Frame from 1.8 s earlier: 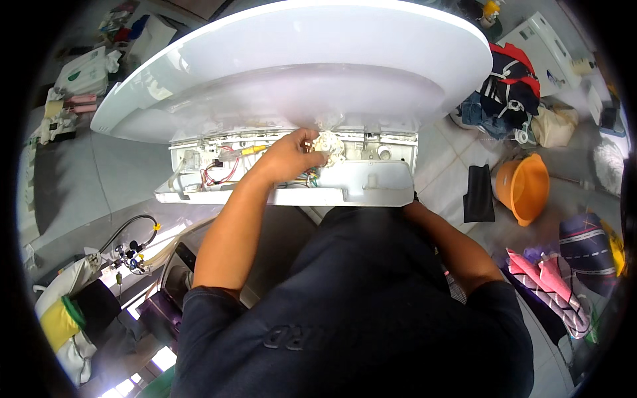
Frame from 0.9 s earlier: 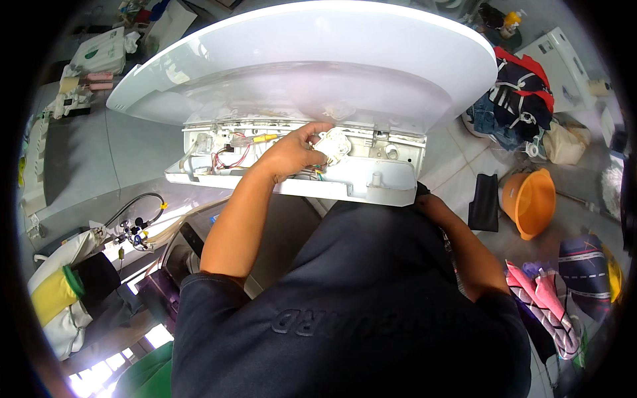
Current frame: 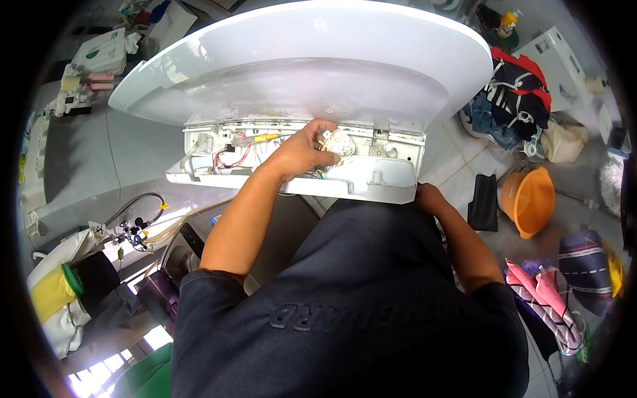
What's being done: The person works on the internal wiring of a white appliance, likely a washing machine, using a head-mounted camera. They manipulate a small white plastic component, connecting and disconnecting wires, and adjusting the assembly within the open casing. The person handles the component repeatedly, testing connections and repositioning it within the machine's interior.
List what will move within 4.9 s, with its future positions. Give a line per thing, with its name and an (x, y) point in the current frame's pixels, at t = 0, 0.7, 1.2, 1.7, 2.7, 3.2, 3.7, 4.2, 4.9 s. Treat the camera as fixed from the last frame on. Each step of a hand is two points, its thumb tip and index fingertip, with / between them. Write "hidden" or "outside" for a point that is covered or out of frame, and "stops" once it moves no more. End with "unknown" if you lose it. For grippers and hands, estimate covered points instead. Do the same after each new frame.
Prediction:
left hand: (337, 161)/(335, 132) (335, 161)/(335, 131) (339, 163)/(339, 127) (329, 163)/(314, 151) (320, 162)/(320, 149) (325, 158)/(327, 148) stops
right hand: (414, 194)/(415, 197) (399, 151)/(401, 140) (357, 156)/(355, 146) (359, 152)/(355, 146) (355, 154)/(352, 148) stops

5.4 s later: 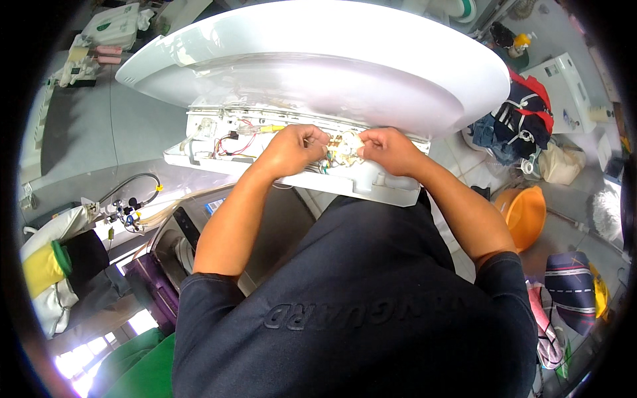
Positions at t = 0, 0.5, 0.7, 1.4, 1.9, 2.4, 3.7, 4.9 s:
left hand: (324, 151)/(323, 145) (317, 158)/(315, 149) (321, 158)/(318, 149) (321, 156)/(318, 145) (324, 157)/(322, 146) (333, 151)/(330, 139) stops

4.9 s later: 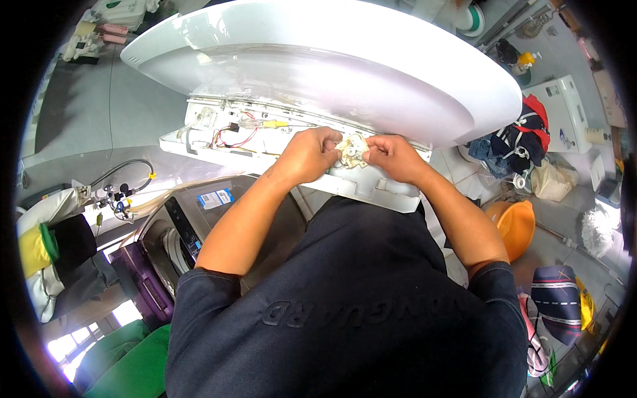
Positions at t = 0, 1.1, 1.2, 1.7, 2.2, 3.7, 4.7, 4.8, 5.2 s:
left hand: (339, 154)/(336, 142) (343, 159)/(333, 159) (342, 157)/(333, 158) (341, 153)/(337, 150) (343, 158)/(337, 157) (343, 167)/(348, 151) (342, 167)/(346, 148) stops

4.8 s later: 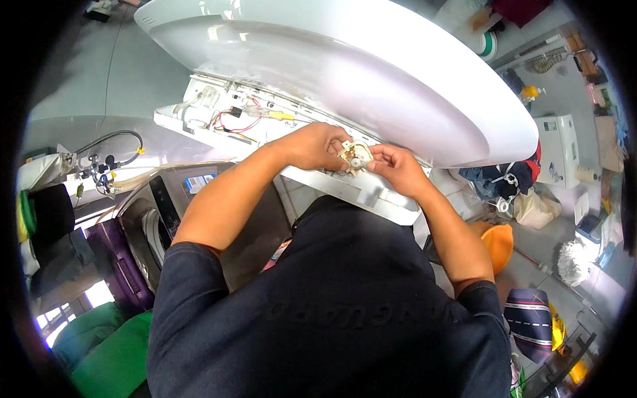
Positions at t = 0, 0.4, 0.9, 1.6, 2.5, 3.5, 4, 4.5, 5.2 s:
small white plastic timer switch with wires: (356, 157) (358, 156) (362, 154) (363, 146) (359, 149) (348, 153) (347, 157) (326, 155) (314, 157)
left hand: (343, 169)/(350, 151) (345, 168)/(351, 147) (349, 167)/(352, 145) (350, 161)/(353, 135) (343, 160)/(355, 140) (331, 160)/(338, 130) (350, 179)/(340, 128) (339, 170)/(314, 136) (331, 162)/(303, 137)
right hand: (367, 165)/(363, 155) (373, 162)/(369, 152) (378, 156)/(373, 151) (375, 155)/(375, 143) (373, 150)/(369, 141) (360, 158)/(360, 157) (360, 164)/(362, 160) (372, 192)/(363, 171) (470, 99)/(458, 99)

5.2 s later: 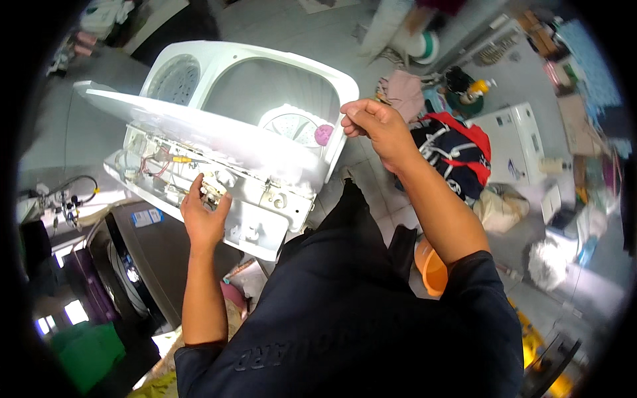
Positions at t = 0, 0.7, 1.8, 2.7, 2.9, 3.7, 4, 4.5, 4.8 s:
small white plastic timer switch with wires: (212, 193) hidden (238, 182) (246, 174) (237, 180) (277, 180) (276, 180) (279, 179) (268, 183)
white power plug with cord: hidden hidden hidden (70, 233) (70, 233) (80, 224) (72, 226) (50, 219) (50, 216)
left hand: (226, 196)/(203, 175) (228, 210)/(212, 199) (248, 191)/(226, 168) (240, 194)/(231, 180) (209, 192)/(209, 175) (82, 222)/(85, 223) (72, 223)/(75, 224) (53, 219)/(48, 220) (55, 214)/(49, 218)
right hand: (351, 109)/(342, 111) (332, 83)/(326, 90) (353, 218)/(354, 216) (249, 197)/(248, 154) (248, 192)/(252, 158) (273, 193)/(278, 164) (270, 193)/(280, 166) (275, 192)/(281, 165) (264, 194)/(271, 168)

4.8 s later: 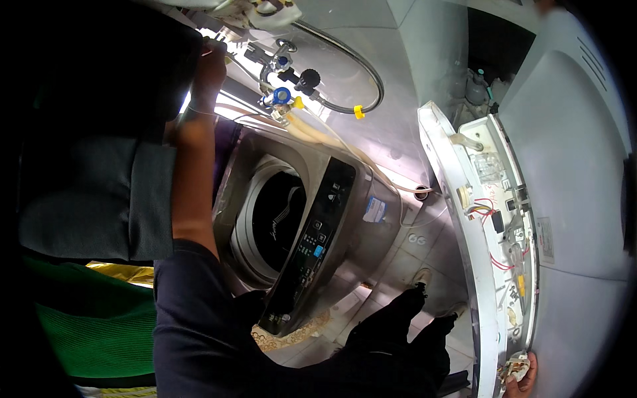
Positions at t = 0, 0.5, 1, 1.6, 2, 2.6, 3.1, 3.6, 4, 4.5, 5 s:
small white plastic timer switch with wires: (517, 366) (517, 364) (516, 363) (519, 360) (515, 361) (512, 362) (510, 361) (510, 357) (509, 349) stops
left hand: (229, 47)/(214, 42) (233, 36)/(229, 41) (214, 53)/(214, 50) (220, 65)/(221, 61) (213, 76)/(215, 72) (256, 76)/(259, 72) (251, 74)/(255, 70) (260, 71)/(268, 53) (491, 375)/(521, 333) (495, 368)/(515, 322) (499, 368)/(516, 333)
right hand: (510, 376)/(525, 353) (512, 375)/(524, 353) (509, 373)/(524, 350) (511, 372)/(530, 346) (508, 372)/(526, 347) (503, 371)/(524, 345) (516, 366)/(523, 346) (534, 357)/(524, 341) (533, 347)/(523, 331) (531, 348)/(519, 334) (520, 351)/(516, 336)

